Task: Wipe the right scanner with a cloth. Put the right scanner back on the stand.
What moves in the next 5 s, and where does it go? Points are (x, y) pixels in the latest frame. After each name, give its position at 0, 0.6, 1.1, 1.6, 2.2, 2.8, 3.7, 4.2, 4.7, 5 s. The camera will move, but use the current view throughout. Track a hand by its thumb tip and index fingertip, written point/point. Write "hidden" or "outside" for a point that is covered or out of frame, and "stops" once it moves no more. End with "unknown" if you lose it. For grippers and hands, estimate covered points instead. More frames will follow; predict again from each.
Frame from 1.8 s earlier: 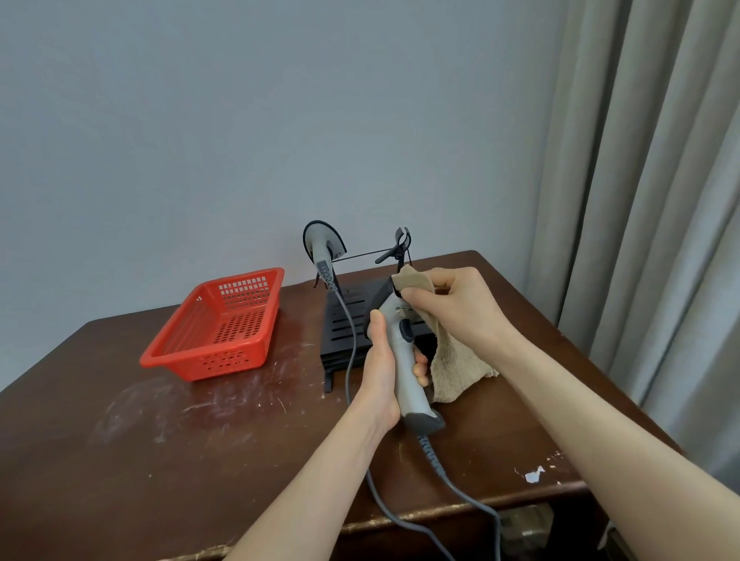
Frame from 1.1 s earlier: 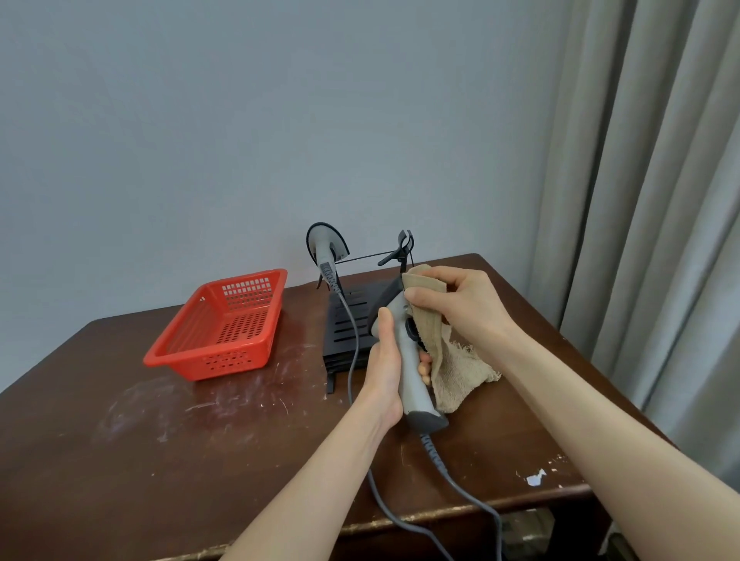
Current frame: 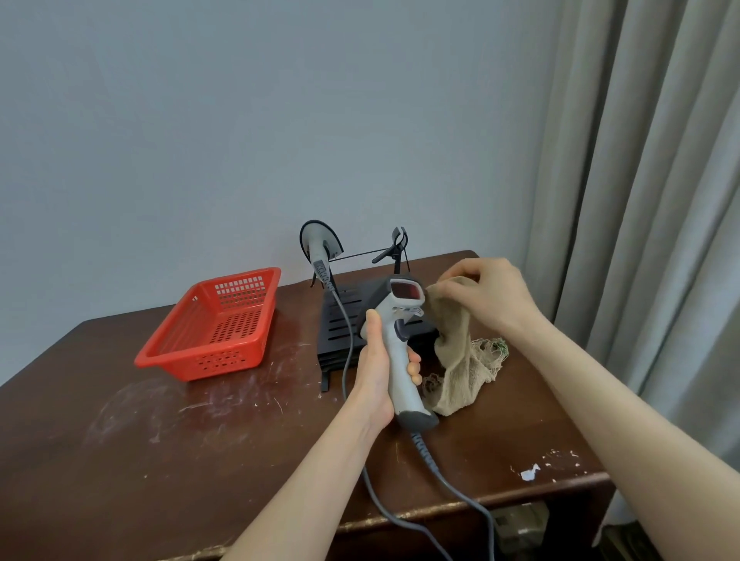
gray corded barcode scanner: (397, 342) (401, 344) (399, 340) (401, 344) (399, 344) (400, 338) (400, 335) (399, 335) (396, 330) (391, 301)
beige cloth: (460, 352) (449, 352) (463, 352) (444, 363) (451, 366) (458, 348) (457, 360) (455, 354) (467, 354) (465, 368)
left hand: (379, 309)/(414, 351) (382, 306)/(423, 353) (382, 304)/(416, 352) (382, 306)/(422, 350) (384, 306)/(417, 351) (384, 298)/(417, 346) (388, 297)/(418, 345) (384, 296)/(419, 341) (386, 293)/(414, 334) (391, 280)/(405, 304)
right hand: (435, 281)/(436, 287) (411, 291)/(407, 277) (476, 283)/(456, 269) (418, 296)/(403, 284) (431, 299)/(418, 283) (471, 283)/(452, 273) (438, 295)/(426, 292) (433, 289)/(418, 288) (464, 288)/(444, 288) (456, 316)/(447, 297)

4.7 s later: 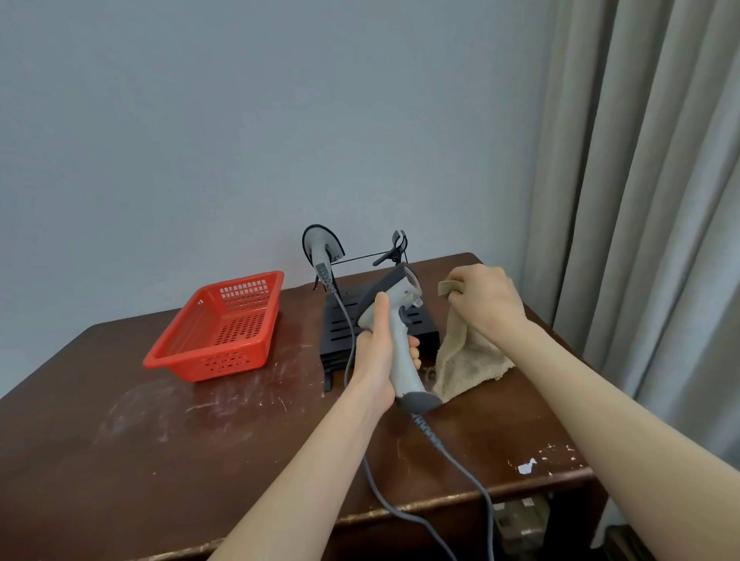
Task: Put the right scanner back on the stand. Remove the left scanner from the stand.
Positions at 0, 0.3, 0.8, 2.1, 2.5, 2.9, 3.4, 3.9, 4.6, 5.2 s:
gray corded barcode scanner: (397, 329) (391, 300) (389, 234) (400, 215) (394, 219) (397, 226) (396, 233) (399, 234) (402, 234) (390, 224)
beige cloth: (466, 352) (464, 366) (456, 372) stops
left hand: (386, 293)/(414, 333) (392, 280)/(405, 304) (400, 235)/(395, 235) (400, 270)/(386, 270) (400, 270)/(389, 271) (399, 273)/(392, 273) (397, 272)/(392, 273) (396, 271)/(389, 272) (386, 266)/(375, 258) (331, 242)/(334, 229)
right hand: (462, 288)/(443, 288) (456, 316)/(447, 297) (381, 252)/(385, 258) (400, 217)/(400, 234) (393, 219)/(392, 228) (398, 223)/(400, 203) (396, 234)/(398, 216) (397, 236)/(399, 221) (396, 258)/(404, 233) (380, 240)/(387, 214)

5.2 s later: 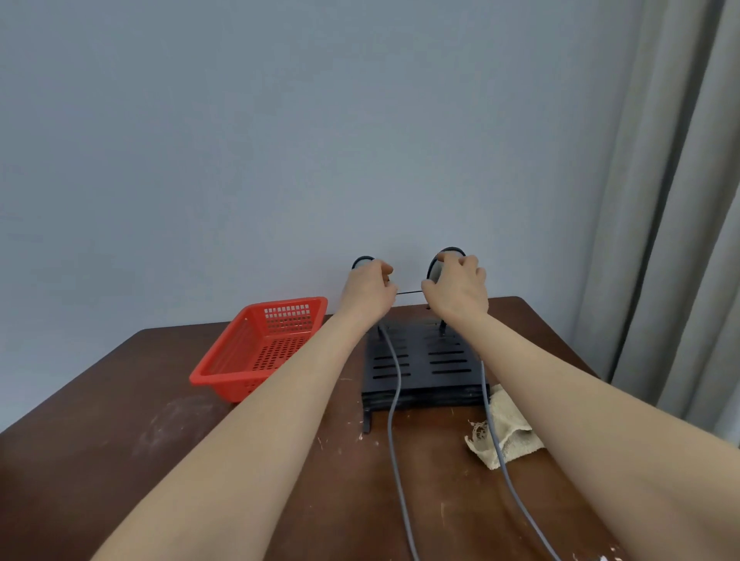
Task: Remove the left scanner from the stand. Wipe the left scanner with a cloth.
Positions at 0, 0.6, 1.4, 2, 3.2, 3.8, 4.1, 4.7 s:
gray corded barcode scanner: (442, 264) (454, 276) stops
gray corded barcode scanner: (363, 264) (364, 277) (369, 275) (371, 267) (386, 282) (389, 321) (391, 331) (406, 354)
left hand: (383, 279)/(386, 265) (381, 323)/(354, 307) (376, 315)/(375, 317) (375, 316)/(376, 317) (373, 307)/(365, 311) (366, 306)/(380, 322) (378, 321)/(386, 326) (392, 352)/(399, 350)
right hand: (433, 281)/(442, 255) (358, 274)/(381, 282) (363, 290)/(369, 296) (365, 281)/(378, 272) (396, 288)/(390, 302) (405, 334)/(389, 348) (404, 358)/(395, 362) (398, 324)/(388, 368)

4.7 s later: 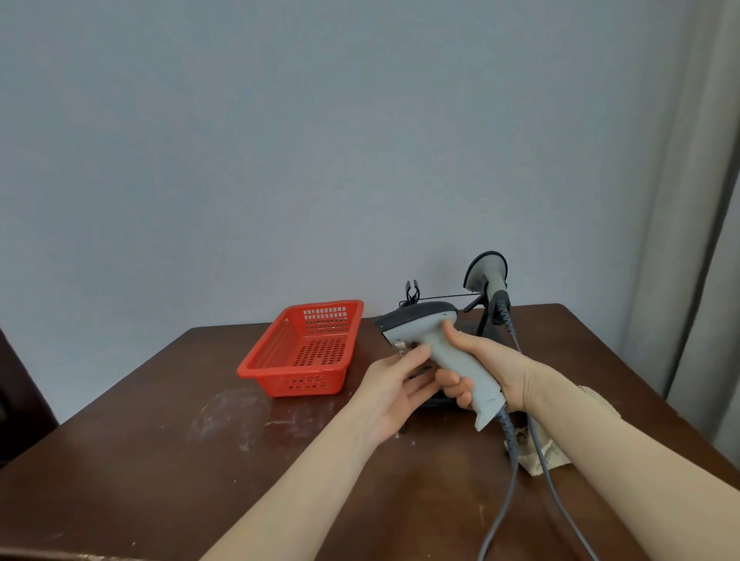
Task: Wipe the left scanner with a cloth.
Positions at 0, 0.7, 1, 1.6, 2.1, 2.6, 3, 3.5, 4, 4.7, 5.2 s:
gray corded barcode scanner: (446, 348) (445, 347) (445, 348) (448, 351) (443, 351) (437, 351) (440, 351) (441, 348) (449, 339) (468, 323) (464, 325)
left hand: (430, 351)/(436, 349) (408, 351)/(405, 343) (409, 353)/(405, 345) (329, 329)/(356, 329) (301, 310)/(351, 320) (302, 303)/(354, 319) (306, 301)/(357, 317) (311, 296)/(364, 313) (356, 313)/(390, 345) (484, 319)/(480, 329) (481, 315)/(482, 320)
right hand: (436, 323)/(426, 366) (435, 323)/(422, 361) (436, 324)/(421, 362) (436, 325)/(420, 363) (429, 327)/(421, 365) (423, 329)/(402, 363) (423, 331)/(414, 366) (427, 330)/(421, 364) (438, 312)/(424, 342) (479, 278)/(442, 332) (555, 362)/(546, 355)

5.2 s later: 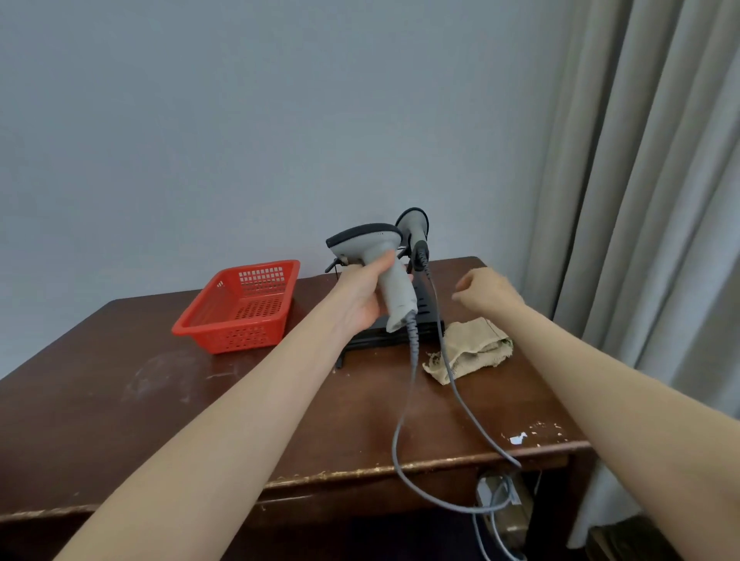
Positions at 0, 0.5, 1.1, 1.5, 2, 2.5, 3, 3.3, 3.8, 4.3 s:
gray corded barcode scanner: (385, 266) (374, 286) (368, 284) (370, 279) (374, 277) (370, 279) (372, 274) (379, 280) (370, 277) (379, 283)
beige cloth: (471, 348) (460, 346) (398, 258) (398, 265) (408, 284) (406, 287) (407, 288) (408, 278) (403, 273) (404, 291)
left hand: (398, 256)/(400, 262) (380, 263)/(392, 285) (372, 262)/(392, 283) (380, 265)/(394, 280) (364, 270)/(392, 291) (369, 288)/(386, 297) (370, 277)/(394, 287) (371, 272)/(402, 292) (354, 264)/(392, 289) (369, 267)/(408, 298)
right hand: (461, 295)/(455, 292) (464, 340)/(469, 328) (395, 252)/(398, 241) (394, 260)/(388, 251) (387, 276)/(375, 277) (389, 284)/(371, 281) (390, 288)/(370, 281) (396, 269)/(380, 265) (403, 260)/(400, 252) (392, 278)/(377, 278)

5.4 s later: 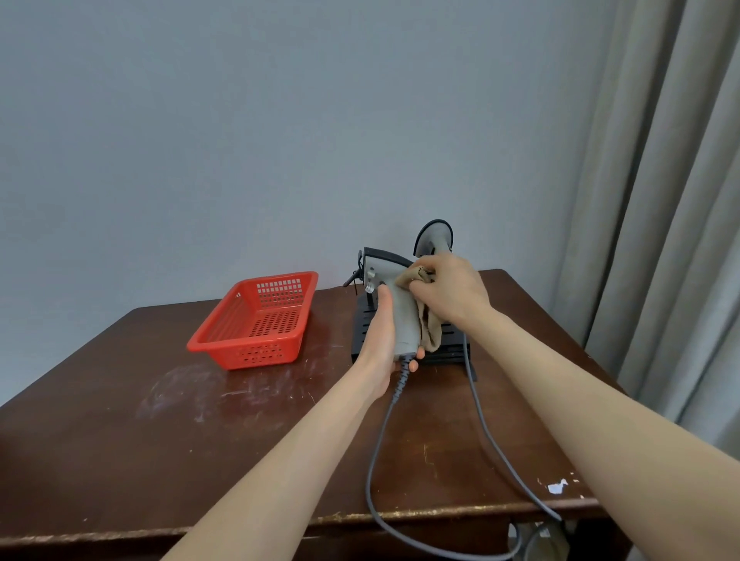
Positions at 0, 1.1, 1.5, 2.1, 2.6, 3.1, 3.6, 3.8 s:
gray corded barcode scanner: (401, 300) (394, 305) (390, 305) (390, 315) (393, 313) (388, 313) (384, 312) (370, 308)
beige cloth: (428, 310) (430, 342) (425, 340) (429, 351) (426, 337) (421, 335) (418, 333) (412, 356)
left hand: (386, 283)/(432, 322) (382, 291)/(426, 323) (375, 290)/(423, 324) (369, 298)/(421, 326) (376, 297)/(422, 325) (368, 297)/(417, 324) (362, 297)/(413, 321) (349, 293)/(401, 315)
right hand: (412, 281)/(404, 280) (407, 320)/(392, 325) (397, 321)/(384, 326) (399, 327)/(383, 335) (399, 309)/(377, 314) (398, 301)/(377, 305) (394, 302)/(384, 301) (389, 343)/(370, 346)

